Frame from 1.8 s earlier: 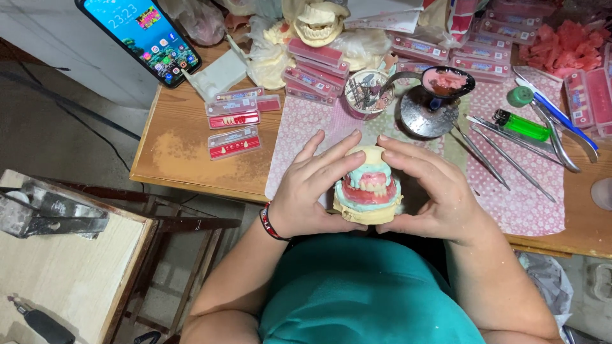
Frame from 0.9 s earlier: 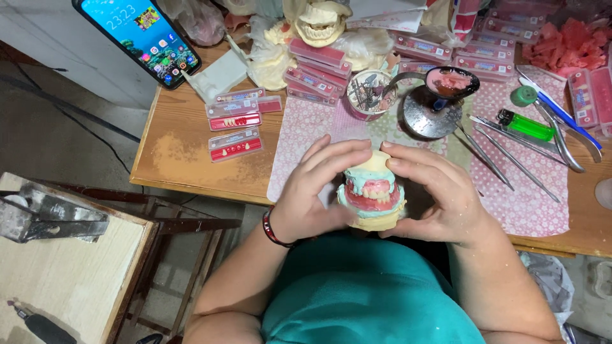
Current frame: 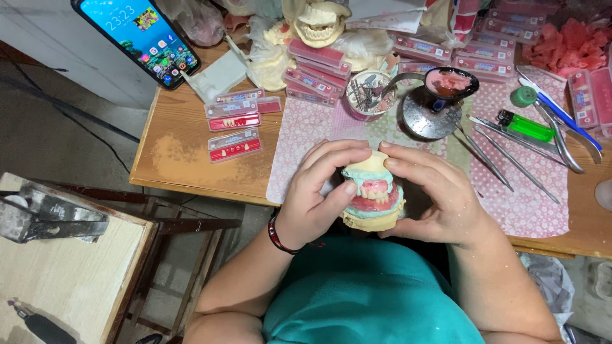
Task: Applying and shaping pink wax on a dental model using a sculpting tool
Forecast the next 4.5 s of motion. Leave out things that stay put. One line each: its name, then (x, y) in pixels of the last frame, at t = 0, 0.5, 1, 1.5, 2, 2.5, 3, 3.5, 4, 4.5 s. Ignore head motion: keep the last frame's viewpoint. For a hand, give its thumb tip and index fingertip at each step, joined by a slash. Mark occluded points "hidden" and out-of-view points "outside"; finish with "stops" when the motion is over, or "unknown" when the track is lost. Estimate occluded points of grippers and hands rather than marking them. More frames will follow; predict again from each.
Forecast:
dental model with pink wax on hinged articulator: (372, 192) (372, 192) (372, 192) (373, 192) (373, 192) (371, 190) (371, 184) (371, 178) (394, 171) (389, 172)
metal wax sculpting tool: (487, 160) (487, 160) (487, 160) (487, 160) (487, 160) (487, 160) (487, 160) (479, 147) (504, 132) (496, 108)
left hand: (354, 183)/(367, 155) (360, 183)/(366, 155) (362, 185)/(366, 154) (363, 185)/(367, 154) (358, 188)/(368, 156) (353, 179)/(357, 144) (338, 175)/(369, 132) (371, 160)/(379, 131) (382, 153)/(407, 119) (375, 153)/(395, 117)
right hand: (380, 236)/(389, 164) (379, 236)/(388, 164) (380, 234)/(388, 165) (380, 234)/(389, 163) (381, 234)/(389, 164) (385, 231)/(388, 160) (393, 223)/(396, 153) (484, 163)/(493, 165) (489, 153)/(507, 130) (473, 117)/(483, 105)

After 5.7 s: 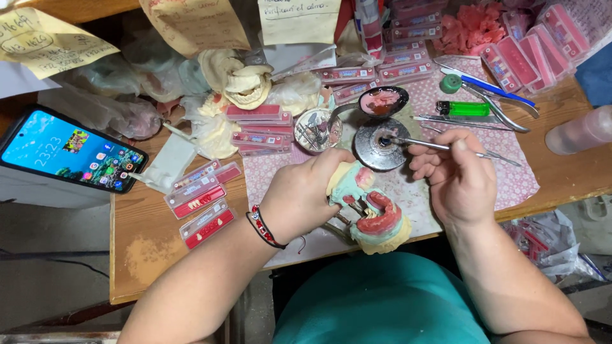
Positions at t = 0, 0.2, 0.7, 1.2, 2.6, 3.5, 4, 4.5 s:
metal wax sculpting tool: (449, 149) (460, 127) (453, 116) (435, 171) (437, 195) (439, 183) stops
left hand: (334, 202)/(349, 162) (334, 201)/(347, 161) (337, 198)/(347, 163) (341, 197)/(347, 160) stops
right hand: (454, 142)/(442, 140) (465, 120)/(456, 121) (458, 108)/(450, 110) (460, 164)/(446, 164) (456, 201)/(443, 190) (444, 182)/(434, 177) stops

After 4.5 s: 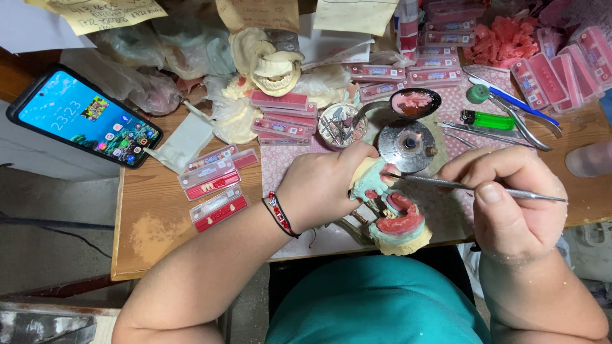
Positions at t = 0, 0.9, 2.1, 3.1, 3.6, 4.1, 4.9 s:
metal wax sculpting tool: (477, 187) (416, 214) (488, 170) (466, 215) (468, 217) (465, 217) (470, 212)
right hand: (484, 187)/(471, 184) (449, 253)/(428, 231) (517, 162)/(488, 163) (480, 224)/(462, 214) (480, 225)/(459, 213) (478, 225)/(456, 210) (484, 220)/(464, 208)

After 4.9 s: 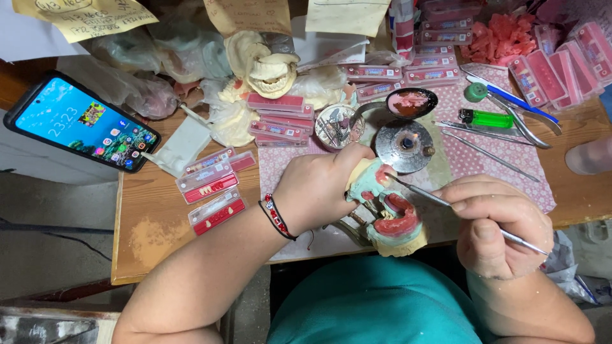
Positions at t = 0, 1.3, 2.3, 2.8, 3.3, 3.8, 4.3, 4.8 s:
metal wax sculpting tool: (466, 213) (490, 132) (469, 200) (472, 197) (468, 200) (469, 200) (472, 196) (461, 201)
right hand: (480, 220)/(460, 209) (505, 124)/(481, 123) (491, 205)/(468, 197) (491, 201)/(469, 193) (492, 205)/(468, 197) (493, 206)/(468, 197) (496, 198)/(467, 190) (483, 208)/(456, 196)

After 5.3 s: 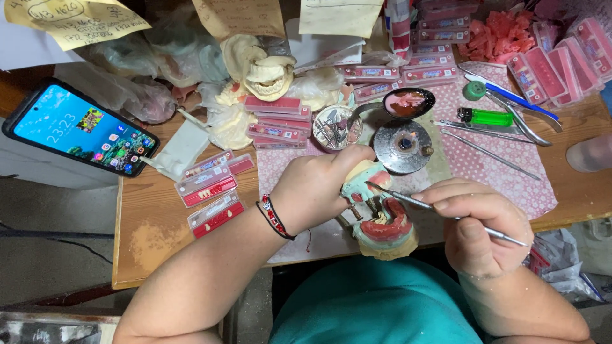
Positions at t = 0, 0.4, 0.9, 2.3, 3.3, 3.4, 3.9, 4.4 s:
metal wax sculpting tool: (447, 212) (456, 223) (460, 220) (477, 154) (478, 156) (482, 157) (452, 225) (457, 221)
left hand: (353, 195)/(369, 157) (349, 195)/(368, 157) (350, 193)/(367, 156) (368, 194)/(373, 165) (356, 200)/(368, 163) stops
right hand: (466, 218)/(441, 209) (470, 230)/(447, 218) (481, 231)/(455, 218) (486, 141)/(464, 143) (485, 144)/(466, 145) (489, 151)/(470, 150) (458, 230)/(435, 215) (465, 219)/(439, 211)

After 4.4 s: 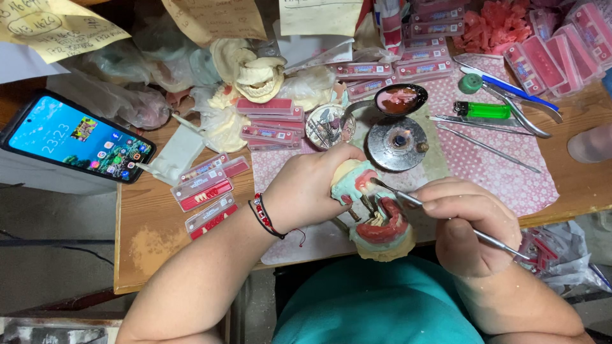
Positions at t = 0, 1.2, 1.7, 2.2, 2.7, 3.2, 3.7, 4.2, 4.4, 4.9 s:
metal wax sculpting tool: (449, 219) (459, 206) (454, 207) (456, 207) (449, 209) (458, 207) (458, 201) (455, 199) (456, 199) (476, 122)
right hand: (458, 217)/(432, 209) (470, 206)/(443, 197) (469, 210)/(438, 201) (468, 212)/(438, 200) (459, 209)/(431, 201) (469, 209)/(439, 198) (470, 204)/(444, 194) (463, 201)/(440, 191) (464, 200)/(442, 191) (471, 113)/(456, 110)

